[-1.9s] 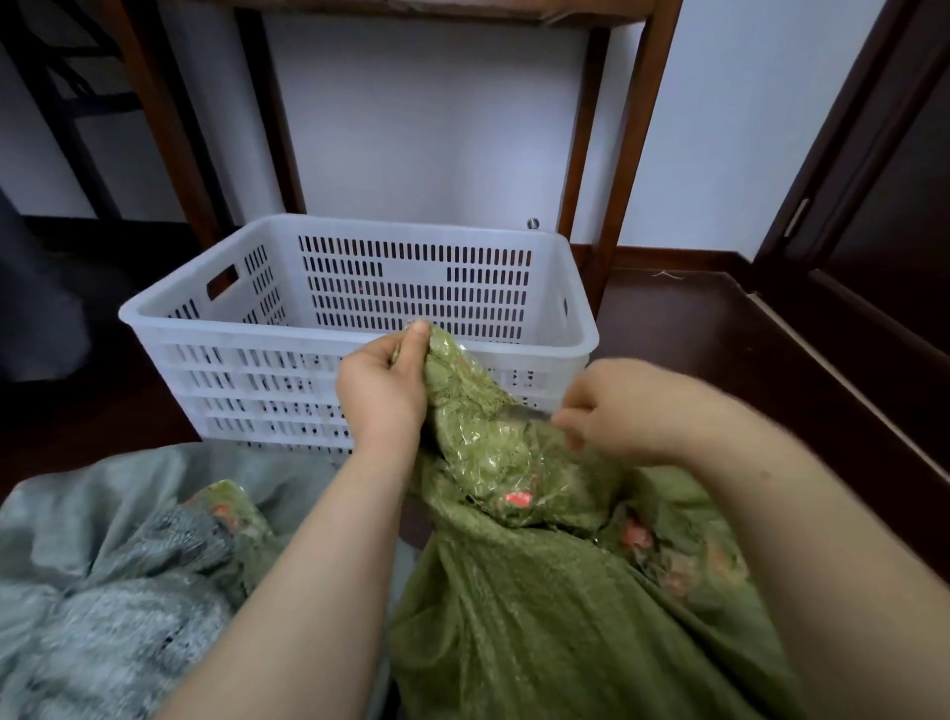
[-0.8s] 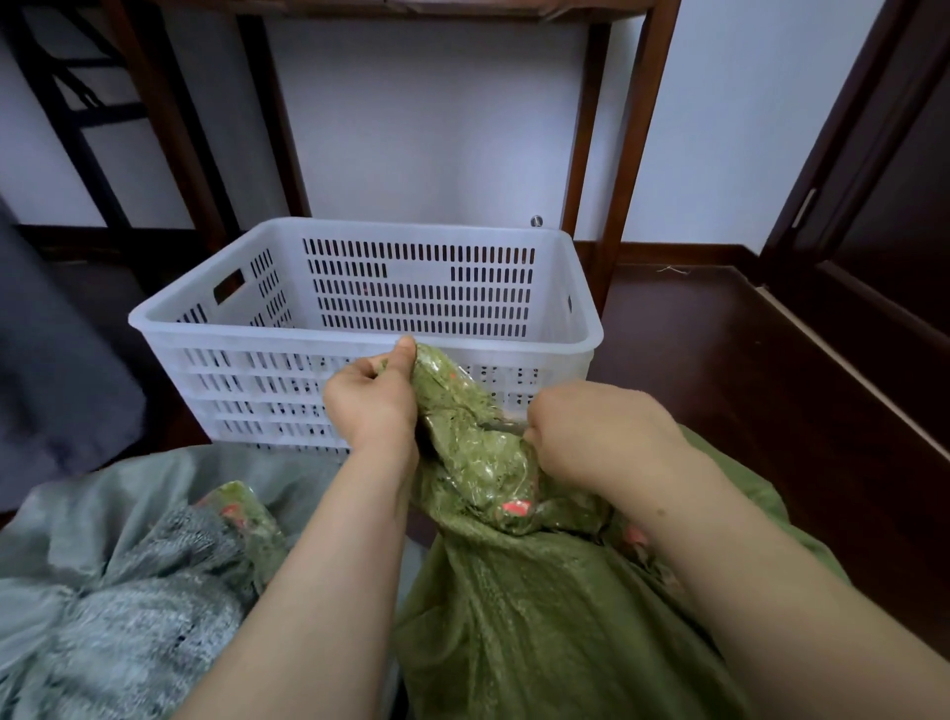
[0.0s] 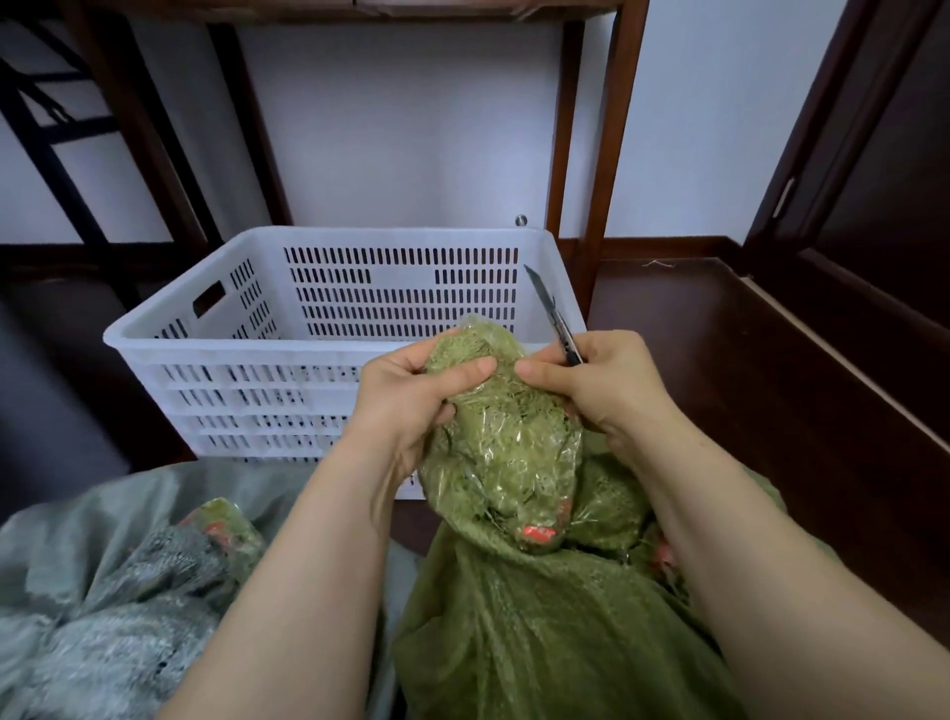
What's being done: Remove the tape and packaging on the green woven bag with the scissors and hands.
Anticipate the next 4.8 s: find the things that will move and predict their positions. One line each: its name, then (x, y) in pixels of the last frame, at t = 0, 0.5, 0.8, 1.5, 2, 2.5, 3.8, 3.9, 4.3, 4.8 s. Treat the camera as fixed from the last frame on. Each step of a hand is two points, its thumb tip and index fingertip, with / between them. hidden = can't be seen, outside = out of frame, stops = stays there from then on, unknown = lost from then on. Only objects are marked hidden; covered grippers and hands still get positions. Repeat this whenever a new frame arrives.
silver utility knife: (566, 338) (592, 294) (567, 308) (583, 306) (614, 350) (590, 334) (605, 354) (607, 359) (591, 355) (570, 332)
left hand: (497, 366)/(477, 338) (480, 358)/(486, 340) (514, 364)/(510, 324) (531, 379)/(518, 342) (545, 367)/(553, 319) (567, 329)/(503, 336) (488, 347)/(488, 343) (483, 345)/(483, 341) (508, 364)/(503, 345) (477, 351)/(472, 346)
right hand: (512, 373)/(529, 368) (545, 333)/(548, 328) (507, 319)/(534, 318) (523, 321)/(538, 336) (550, 326)/(561, 343) (531, 318)/(545, 323) (551, 316)/(544, 344) (545, 312)/(539, 357) (520, 354)/(521, 350) (500, 348)/(532, 353)

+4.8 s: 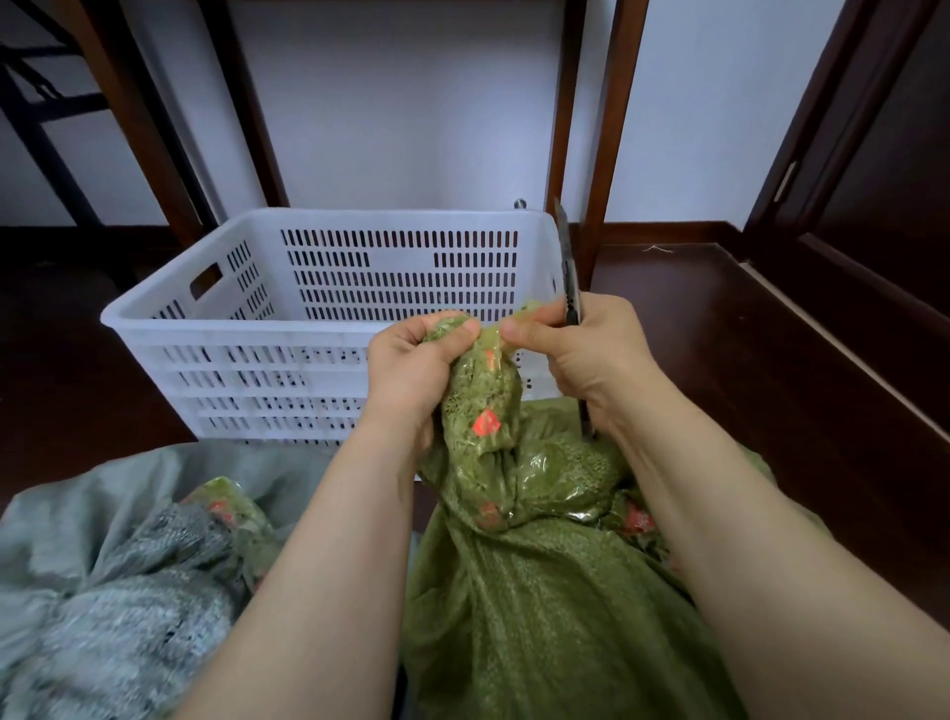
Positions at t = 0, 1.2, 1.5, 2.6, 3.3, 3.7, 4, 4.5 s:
green woven bag: (543, 572) (545, 561) (542, 557) (542, 551) (539, 554) (535, 549) (538, 553) (545, 546)
silver utility knife: (573, 312) (593, 322) (583, 303) hidden hidden (498, 322) (536, 338) (590, 361)
left hand: (480, 332)/(475, 326) (491, 323)/(489, 283) (499, 309)/(489, 259) (458, 309)/(455, 311) (454, 304)/(462, 303) (468, 299)/(468, 298) (449, 287)/(446, 295) (469, 283)/(453, 243)
right hand: (503, 328)/(535, 333) (523, 298)/(525, 314) (513, 301)/(525, 311) (507, 318)/(505, 347) (504, 336)/(516, 357) (506, 332)/(520, 344) (491, 354)/(506, 371) (528, 293)/(542, 332)

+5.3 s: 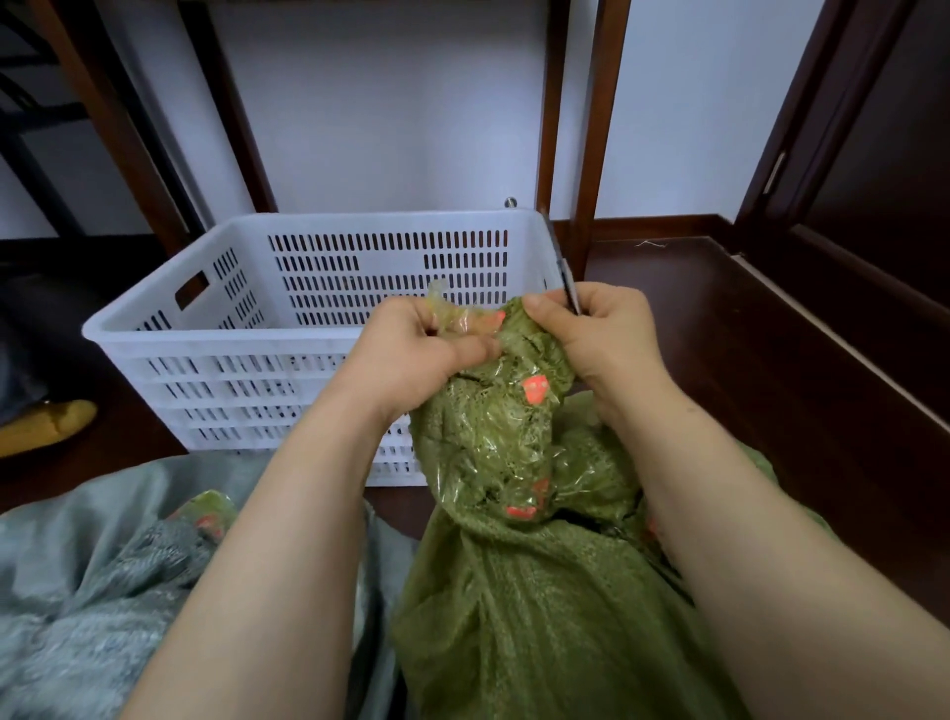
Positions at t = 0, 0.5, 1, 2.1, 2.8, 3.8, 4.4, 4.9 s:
silver utility knife: (572, 297) (536, 316) (508, 327) (546, 334) (572, 320) (609, 281) (623, 306) (617, 300)
left hand: (500, 351)/(503, 332) (472, 344)/(466, 335) (464, 339)/(459, 339) (446, 307)/(443, 307) (508, 351)/(518, 336) (523, 257)/(525, 195) (590, 362)/(537, 351) (556, 348)/(510, 371)
right hand: (519, 302)/(530, 315) (544, 314)/(548, 352) (527, 322)/(524, 333) (545, 338)/(549, 366) (521, 323)/(535, 344) (556, 259)/(556, 282) (584, 257)/(571, 290) (540, 298)/(558, 311)

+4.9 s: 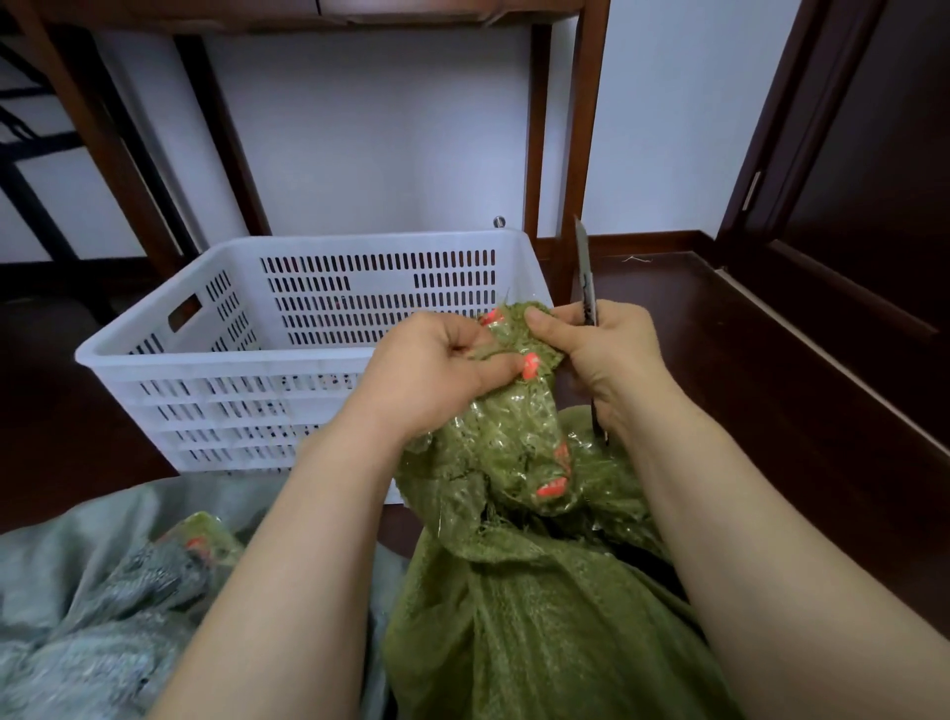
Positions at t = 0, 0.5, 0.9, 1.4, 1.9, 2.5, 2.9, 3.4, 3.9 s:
green woven bag: (534, 570) (539, 562) (537, 559) (525, 559) (524, 559) (535, 558) (538, 551) (534, 549) (529, 559)
silver utility knife: (591, 319) (540, 318) (512, 346) (577, 373) (586, 349) (596, 320) (600, 321) (580, 275) (560, 325)
left hand: (533, 365)/(490, 388) (486, 370)/(466, 324) (492, 356)/(466, 299) (457, 360)/(463, 298) (462, 356)/(482, 280) (432, 357)/(435, 283) (521, 350)/(509, 301) (533, 318)/(480, 305) (530, 376)/(523, 357)
right hand: (519, 318)/(536, 330) (538, 308)/(544, 357) (508, 338)/(529, 375) (515, 359)/(510, 368) (505, 370)/(510, 377) (585, 314)/(592, 361) (548, 301)/(560, 307) (518, 260)/(533, 270) (510, 310)/(519, 336)

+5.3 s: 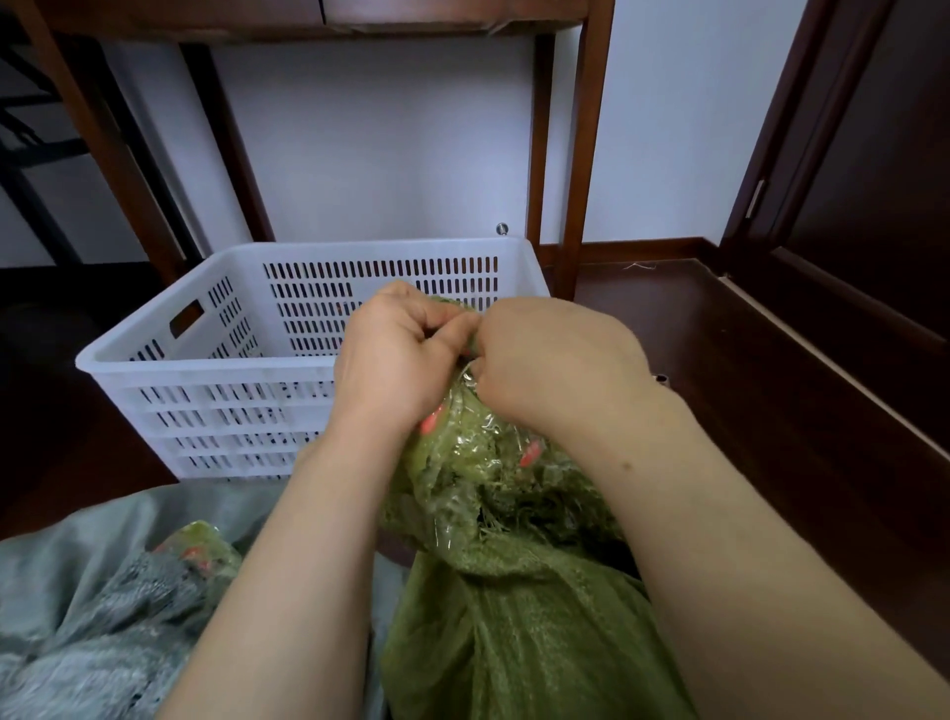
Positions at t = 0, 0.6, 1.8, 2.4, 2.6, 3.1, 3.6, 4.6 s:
green woven bag: (528, 573) (524, 583) (532, 619) (532, 616) (535, 606) (536, 594) (531, 586) (544, 585)
silver utility knife: (564, 361) (471, 406) hidden (533, 384) (543, 353) (543, 344) (532, 348) (501, 368)
left hand: (478, 312)/(490, 327) (475, 363)/(450, 384) (398, 356)/(387, 387) (475, 410)/(421, 338) (477, 450)/(432, 375) (494, 353)/(463, 383) (471, 348)/(449, 384) (447, 322)/(444, 361)
right hand: (483, 352)/(484, 356) (487, 401)/(506, 412) (489, 456)/(496, 466) (485, 390)/(497, 391) (505, 368)/(514, 372) (501, 340)/(509, 354) (481, 348)/(489, 362) (499, 358)/(514, 399)

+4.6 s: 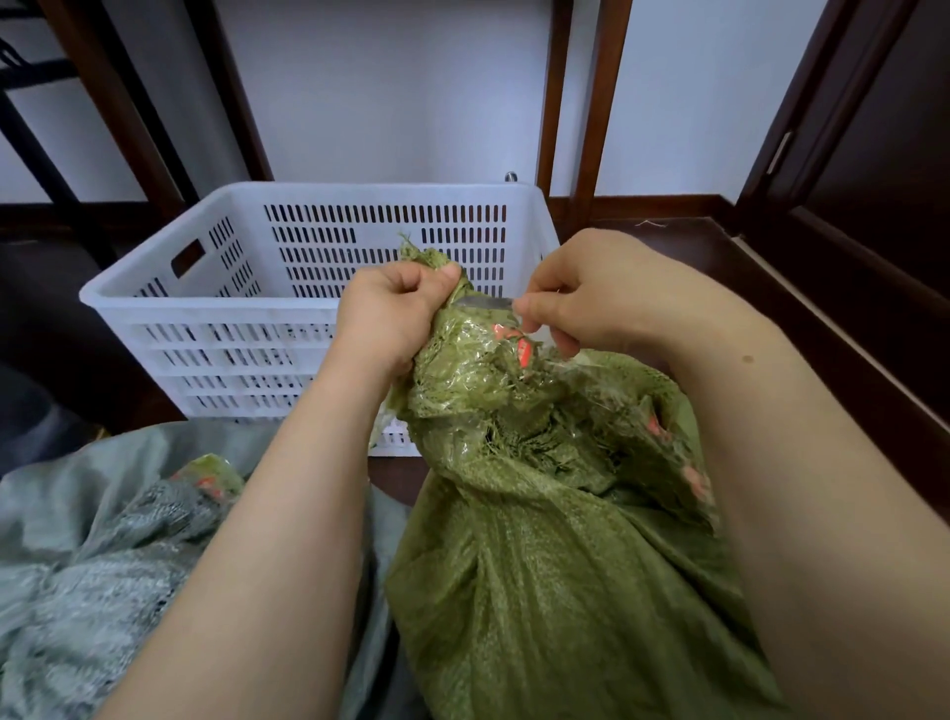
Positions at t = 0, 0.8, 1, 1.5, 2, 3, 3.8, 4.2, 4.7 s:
silver utility knife: (512, 306) (547, 325) (486, 332) (538, 327) (585, 322) (572, 272) (558, 288) (515, 318) hidden
left hand: (457, 260)/(453, 300) (477, 289)/(484, 313) (463, 278)/(456, 304) (452, 276)/(442, 312) (428, 284)/(439, 310) (546, 324)/(521, 320) (482, 344)/(477, 284) (475, 269)/(476, 297) (458, 287)/(461, 303)
right hand: (510, 296)/(524, 338) (478, 322)/(472, 325) (501, 327)/(522, 337) (499, 352)/(521, 363) (548, 305)/(554, 340) (515, 263)/(535, 276) (566, 298)/(558, 324) (532, 316)/(528, 333) (490, 331)/(481, 333)

